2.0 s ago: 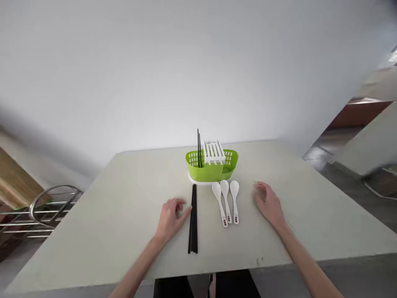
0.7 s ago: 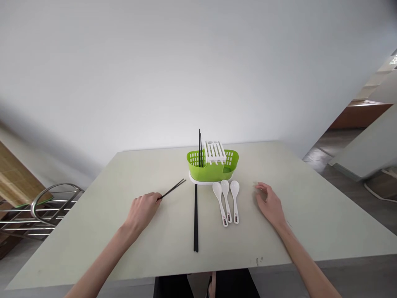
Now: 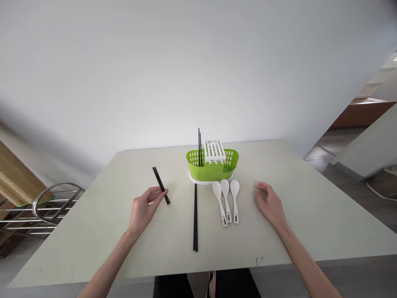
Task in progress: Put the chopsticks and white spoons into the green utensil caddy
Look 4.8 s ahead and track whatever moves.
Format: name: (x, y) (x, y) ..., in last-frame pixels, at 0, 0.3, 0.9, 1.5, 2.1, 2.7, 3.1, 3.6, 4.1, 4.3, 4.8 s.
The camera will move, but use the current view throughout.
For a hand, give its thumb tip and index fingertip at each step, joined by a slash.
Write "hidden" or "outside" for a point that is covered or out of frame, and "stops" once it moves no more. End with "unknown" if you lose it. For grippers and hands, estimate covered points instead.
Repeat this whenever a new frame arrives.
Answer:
pair of black chopsticks: (161, 185) (162, 188) (184, 198) (183, 137) (197, 146) stops
pair of black chopsticks: (195, 218) (195, 218) (195, 218) (195, 218) (195, 218) (195, 218) (195, 218) (195, 218) (187, 216) (169, 201) (165, 181)
left hand: (167, 193)/(163, 192) (169, 191)/(166, 194) (182, 194)/(182, 198) (185, 132)/(179, 135) (200, 146)/(195, 146) (199, 146)/(195, 145) (199, 145)/(194, 146) (170, 159)/(170, 161) (186, 207)/(184, 208) (164, 204)/(168, 209) (169, 181)/(167, 184)
right hand: (259, 192)/(258, 183) (250, 196)/(246, 190) (213, 218)/(206, 225) (273, 203)/(269, 201) (271, 202)/(267, 200) (271, 203)/(267, 200) (271, 203)/(267, 200) (271, 204)/(267, 201) stops

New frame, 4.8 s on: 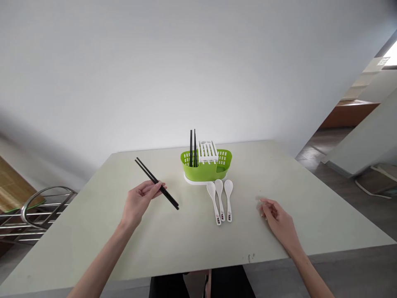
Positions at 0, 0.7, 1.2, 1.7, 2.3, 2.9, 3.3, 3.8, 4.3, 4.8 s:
pair of black chopsticks: (157, 183) (181, 203) (182, 205) (184, 204) (167, 140) (187, 148) (189, 147) hidden hidden hidden
left hand: (162, 183)/(160, 186) (183, 202)/(185, 203) (179, 199)/(182, 202) (182, 199)/(184, 202) (169, 136)/(165, 138) (192, 147)/(187, 148) (188, 145)/(184, 146) (159, 183)/(161, 189) (158, 192)/(160, 198) (157, 193)/(160, 199)
right hand: (264, 204)/(261, 203) (206, 223)/(196, 229) (210, 225)/(202, 234) (213, 225)/(210, 241) (263, 207)/(260, 204) (260, 208)/(255, 207) (260, 208)/(256, 207) (259, 209)/(256, 209) (235, 189)/(236, 189) (234, 185)/(236, 191)

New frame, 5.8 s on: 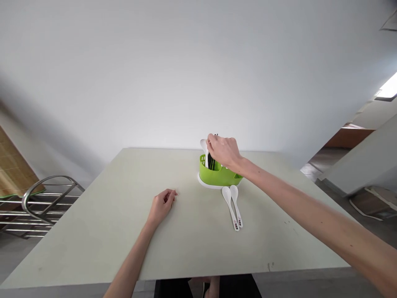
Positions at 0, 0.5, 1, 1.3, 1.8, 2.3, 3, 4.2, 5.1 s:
white spoon: (206, 153) (200, 156) (201, 160) (200, 160) (199, 156) (209, 161) (205, 155) stops
left hand: (176, 191)/(177, 197) (176, 191)/(177, 198) (176, 191)/(177, 198) (176, 191)/(177, 198) (177, 191)/(177, 197) (177, 191)/(177, 198) (202, 153)/(201, 149) (201, 150)/(204, 153) (196, 154)/(203, 153)
right hand: (209, 141)/(211, 145) (204, 153)/(206, 155) (204, 161)/(206, 163) (204, 162)/(206, 163) (200, 157)/(202, 160) (227, 219)/(235, 227) (260, 202)/(264, 214) stops

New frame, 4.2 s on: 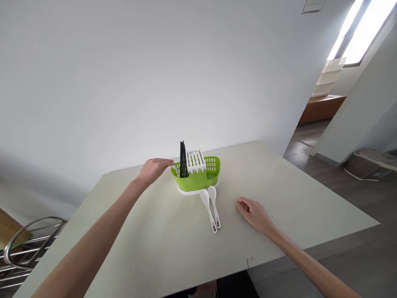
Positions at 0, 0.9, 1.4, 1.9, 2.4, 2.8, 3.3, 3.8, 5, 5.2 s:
white spoon: (215, 205) (215, 205) (215, 205) (215, 205) (215, 205) (215, 205) (215, 205) (215, 205) (175, 160) (173, 167)
left hand: (169, 165)/(175, 165) (165, 169)/(173, 166) (163, 170)/(177, 163) (168, 170)/(177, 165) (175, 164)/(174, 163) (173, 162)/(175, 160) (163, 166)/(164, 164) (155, 198)/(157, 200) (155, 202)/(157, 203) (155, 202)/(158, 203)
right hand: (237, 202)/(242, 211) (236, 202)/(242, 212) (236, 202)/(241, 212) (236, 202)/(242, 212) (236, 202)/(241, 211) (236, 202)/(241, 211) (236, 202)/(241, 211) (222, 194)/(223, 196) (178, 143)/(184, 146) (171, 154)/(178, 156)

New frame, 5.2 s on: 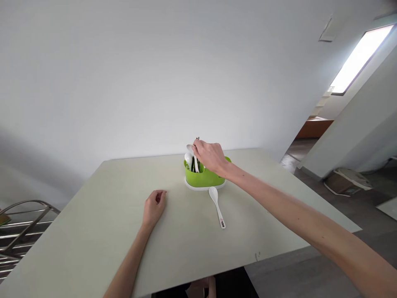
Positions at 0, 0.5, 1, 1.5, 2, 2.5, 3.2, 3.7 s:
white spoon: (194, 158) (187, 159) (183, 163) stops
white spoon: (217, 206) (217, 206) (217, 206) (217, 206) (217, 206) (217, 206) (200, 177) (192, 160)
right hand: (193, 146)/(196, 149) (192, 161)/(185, 156) (184, 165)/(183, 165) (181, 165)/(185, 168) (188, 149)/(185, 151) (219, 200)/(225, 200) (199, 170)/(204, 177) (193, 158)/(196, 160)

